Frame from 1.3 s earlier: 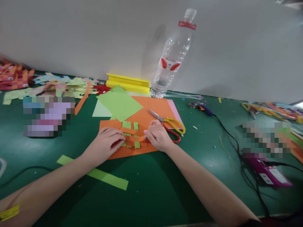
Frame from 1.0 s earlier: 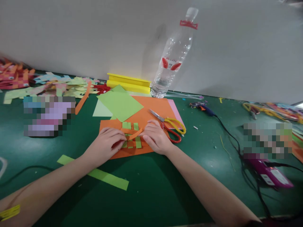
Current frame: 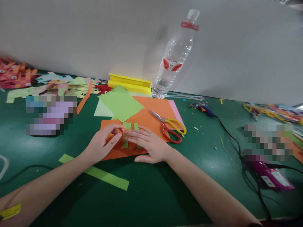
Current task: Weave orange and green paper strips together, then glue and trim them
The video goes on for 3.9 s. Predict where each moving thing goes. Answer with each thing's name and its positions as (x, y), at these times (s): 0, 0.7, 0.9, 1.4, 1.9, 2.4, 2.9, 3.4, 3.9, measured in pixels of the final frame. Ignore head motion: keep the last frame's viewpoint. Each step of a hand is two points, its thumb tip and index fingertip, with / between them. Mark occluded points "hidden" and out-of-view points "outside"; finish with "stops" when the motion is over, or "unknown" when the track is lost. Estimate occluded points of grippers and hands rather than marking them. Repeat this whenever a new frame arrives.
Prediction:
orange paper strip: (123, 131) (125, 132) (126, 132) (125, 134) (120, 137) stops
left hand: (120, 134)/(122, 130) (120, 131)/(125, 127) (120, 131)/(124, 131) (121, 132)/(117, 140) (114, 136)/(114, 139) (113, 135)/(111, 138) (116, 136)/(115, 139) (119, 136)/(118, 138) (120, 134)/(117, 134)
right hand: (134, 162)/(125, 139) (136, 147)/(130, 136) (136, 144)/(131, 138) (134, 149)/(131, 141) stops

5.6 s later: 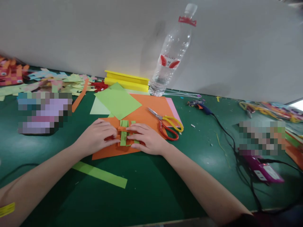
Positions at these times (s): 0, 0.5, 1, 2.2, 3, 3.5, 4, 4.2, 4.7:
left hand: (119, 141)/(114, 140) (118, 139)/(116, 139) (114, 135)/(110, 135) (115, 140)/(109, 140) (115, 141)/(109, 141) (116, 142)/(111, 142) (119, 141)/(115, 138) (119, 142)/(116, 139) (121, 141)/(120, 135)

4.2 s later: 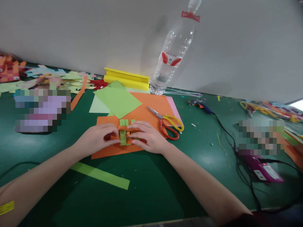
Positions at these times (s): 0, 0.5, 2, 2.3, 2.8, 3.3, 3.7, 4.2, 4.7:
orange paper strip: (117, 136) (118, 136) (131, 135) (132, 135) (134, 135) (133, 134) (134, 134) (136, 134) (136, 134)
left hand: (119, 141)/(116, 138) (120, 141)/(120, 134) (124, 143)/(127, 131) (124, 143)/(127, 131) (125, 143)/(128, 131) (123, 140)/(128, 133) (120, 140)/(125, 138) (122, 142)/(128, 138) (122, 143)/(128, 138)
right hand: (132, 143)/(129, 139) (132, 145)/(129, 140) (135, 141)/(134, 141) (138, 137)/(139, 140) (142, 132)/(145, 139) (142, 131)/(141, 135) (141, 130)/(139, 127) (144, 126)/(152, 135) (141, 130)/(149, 138)

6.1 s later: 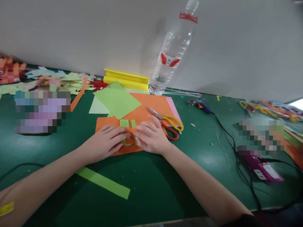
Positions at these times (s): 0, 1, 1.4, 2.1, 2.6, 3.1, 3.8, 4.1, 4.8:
orange paper strip: (131, 132) (131, 133) (130, 134) (130, 133) (127, 134) (126, 134) (116, 133) (115, 134) (110, 133)
left hand: (122, 143)/(130, 138) (118, 138)/(124, 133) (119, 139)/(124, 136) (118, 138)/(123, 136) (117, 138)/(117, 135) (117, 139)/(120, 133) (116, 138)/(120, 130) (114, 137)/(120, 130) (109, 124)/(110, 128)
right hand: (137, 137)/(133, 136) (138, 136)/(136, 137) (135, 138)/(135, 138) (136, 138)/(135, 137) (135, 141)/(132, 139) (135, 143)/(130, 141) (130, 158)/(123, 133) stops

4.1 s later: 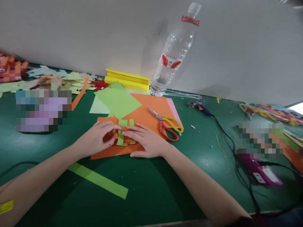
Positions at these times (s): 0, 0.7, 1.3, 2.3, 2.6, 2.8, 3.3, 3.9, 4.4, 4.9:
orange paper strip: (116, 134) (110, 134) (122, 138) (126, 136) (125, 137) (124, 137) (121, 132) (119, 134) stops
left hand: (114, 138)/(120, 130) (110, 124)/(110, 128) (117, 137)/(117, 127) (120, 136)/(119, 133) (119, 136)/(119, 131) (123, 142)/(125, 135) (117, 135)/(119, 133) (116, 136)/(117, 136) stops
right hand: (130, 158)/(122, 133) (129, 157)/(122, 134) (130, 153)/(124, 133) (134, 137)/(130, 136) (133, 139)/(129, 138) (134, 138)/(128, 138) (135, 138)/(127, 131) (135, 139)/(129, 138) stops

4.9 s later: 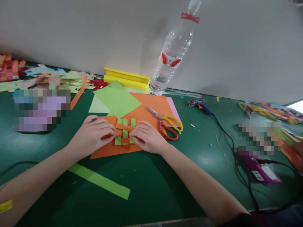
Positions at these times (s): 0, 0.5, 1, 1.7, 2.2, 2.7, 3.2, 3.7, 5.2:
left hand: (115, 134)/(114, 136) (116, 136)/(114, 137) (118, 136)/(117, 136) (120, 136)/(118, 137) (117, 133)/(117, 128) (117, 133)/(115, 133) (119, 136)/(116, 134) (117, 136)/(119, 136) (119, 140)/(119, 141)

